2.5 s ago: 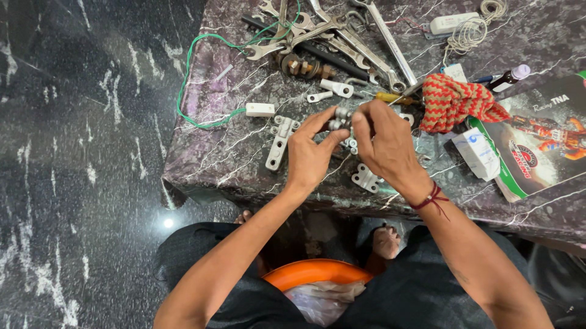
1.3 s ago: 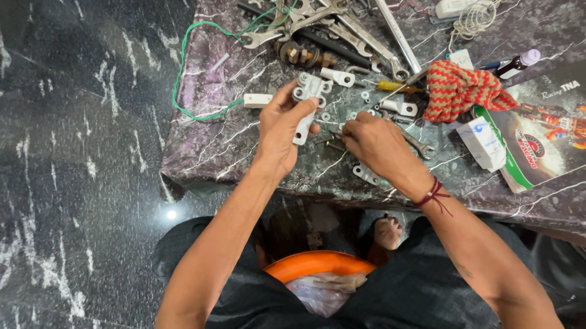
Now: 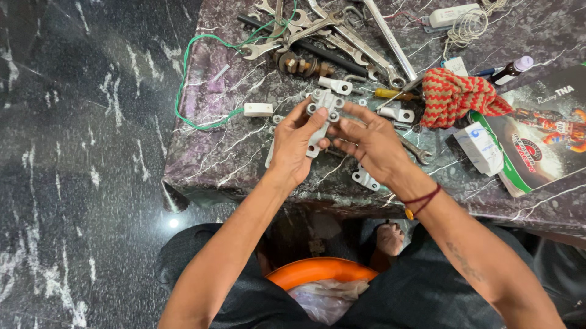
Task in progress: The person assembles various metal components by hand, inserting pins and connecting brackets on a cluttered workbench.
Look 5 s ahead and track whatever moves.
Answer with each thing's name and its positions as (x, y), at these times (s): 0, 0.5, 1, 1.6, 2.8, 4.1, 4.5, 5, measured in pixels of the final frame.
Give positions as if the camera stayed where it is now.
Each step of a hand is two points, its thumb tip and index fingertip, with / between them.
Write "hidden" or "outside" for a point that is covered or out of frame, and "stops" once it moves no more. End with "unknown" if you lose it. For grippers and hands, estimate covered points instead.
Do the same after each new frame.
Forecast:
silver bolted clamp lug with flat tongue: (322, 117) (316, 115) (307, 115) (327, 111) (323, 117) (319, 128) stops
small silver fastener: hidden hidden hidden (343, 115) (338, 118) (332, 123) (330, 122) (336, 122)
left hand: (322, 111)/(323, 95) (319, 108)/(312, 89) (310, 108)/(303, 90) (332, 120)/(316, 94) (329, 118)/(313, 93) (323, 121)/(314, 105) stops
right hand: (345, 124)/(340, 111) (351, 144)/(343, 95) (344, 137)/(325, 122) (348, 116)/(343, 115) (346, 118)/(341, 112) (337, 131)/(335, 117) (338, 126)/(337, 116) (346, 123)/(340, 116)

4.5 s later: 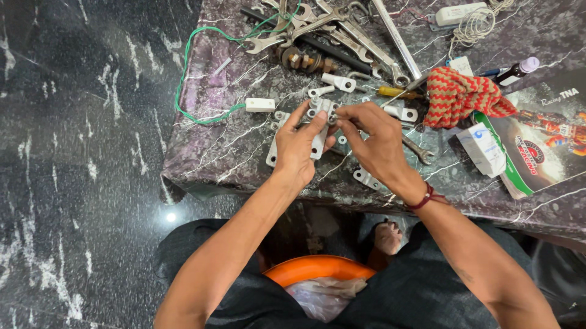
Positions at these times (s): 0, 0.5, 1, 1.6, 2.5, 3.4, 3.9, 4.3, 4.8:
silver bolted clamp lug with flat tongue: (320, 123) (321, 122) (324, 122) (290, 99) (328, 125) (329, 122) stops
left hand: (323, 115)/(314, 100) (327, 117)/(315, 99) (329, 115)/(318, 96) (292, 90)/(280, 72) (331, 120)/(324, 102) (332, 121)/(322, 100) (329, 120)/(320, 100) (334, 124)/(326, 100) (332, 119)/(321, 93)
right hand: (341, 123)/(340, 113) (349, 121)/(343, 113) (338, 127)/(339, 114) (363, 138)/(357, 131) (354, 128)/(352, 117) (345, 132)/(351, 125) (357, 136)/(341, 124) (344, 132)/(357, 130) (374, 121)/(355, 118)

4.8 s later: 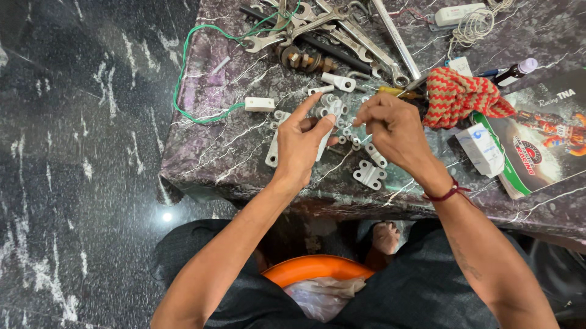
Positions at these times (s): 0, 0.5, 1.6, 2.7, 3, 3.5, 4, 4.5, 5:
right hand: (375, 121)/(356, 118) (353, 130)/(350, 115) (341, 128)/(353, 122) stops

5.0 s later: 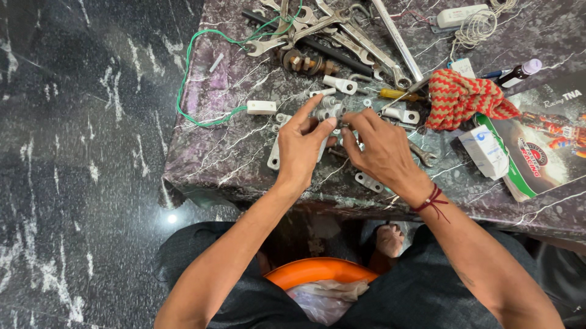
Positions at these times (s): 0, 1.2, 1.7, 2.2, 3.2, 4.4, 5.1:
silver bolted clamp lug with flat tongue: (328, 115) (330, 117) (331, 118) (331, 118) (335, 113) (337, 110) (345, 123)
left hand: (333, 122)/(323, 95) (335, 125)/(324, 99) (335, 127)/(325, 100) (336, 128)/(326, 102) (339, 128)/(330, 92) (334, 121)/(329, 99) (335, 134)/(337, 106)
right hand: (343, 133)/(346, 121) (342, 136)/(346, 123) (343, 132)/(348, 128) (344, 139)/(350, 129) (352, 120)/(355, 108) (352, 118)/(359, 115) (357, 123)/(355, 132)

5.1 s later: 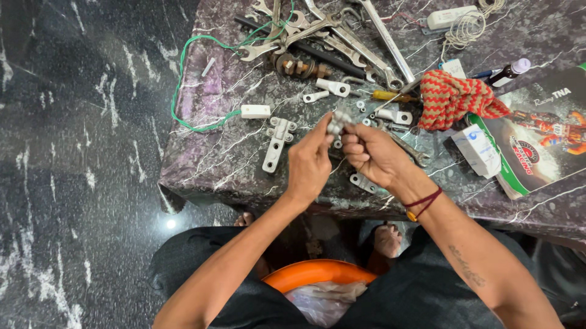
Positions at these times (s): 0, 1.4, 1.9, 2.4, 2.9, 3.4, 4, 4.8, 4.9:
silver bolted clamp lug with flat tongue: (339, 124) (311, 117) (309, 124) (313, 130) (303, 116) (334, 140) (339, 135) (322, 141) (324, 140)
silver clamp lug with two-hole tongue: (277, 144) (277, 144) (277, 144) (277, 144) (277, 144) (277, 144) (277, 144) (277, 138) (281, 133)
left hand: (328, 135)/(329, 108) (304, 119)/(302, 102) (295, 115)/(305, 117) (298, 117)/(319, 114) (276, 96)/(321, 103) (339, 156)/(334, 118) (335, 147)/(333, 117) (285, 158)/(269, 150) (293, 149)/(271, 150)
right hand: (351, 124)/(349, 133) (384, 91)/(384, 95) (372, 123)/(362, 119) (359, 131)/(362, 126) (365, 127)/(369, 117) (371, 112)/(362, 112) (364, 131)/(358, 126) (336, 154)/(332, 117) (335, 157)/(329, 125)

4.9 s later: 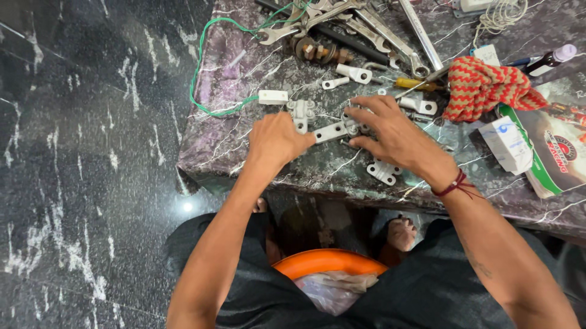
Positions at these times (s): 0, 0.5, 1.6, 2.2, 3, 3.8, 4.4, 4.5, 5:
silver bolted clamp lug with flat tongue: (341, 129) (374, 102) (422, 60) (375, 106) (359, 115) (358, 121) (351, 119) (350, 119) (349, 126)
silver clamp lug with two-hole tongue: (298, 119) (306, 118) (332, 120) (311, 96) (308, 94) (308, 94) (309, 96) stops
left hand: (309, 138)/(287, 138) (317, 133)/(300, 137) (322, 138)/(305, 137) (313, 106)/(306, 96) (305, 101)/(307, 96) (310, 102)/(305, 89) (314, 107)/(308, 92) (315, 108)/(309, 92) (325, 115)/(311, 96)
right hand: (351, 146)/(346, 113) (383, 120)/(383, 81) (426, 84)/(417, 59) (381, 129)/(381, 96) (364, 138)/(364, 102) (363, 142)/(364, 111) (355, 145)/(357, 108) (354, 146)/(355, 109) (352, 148)/(355, 114)

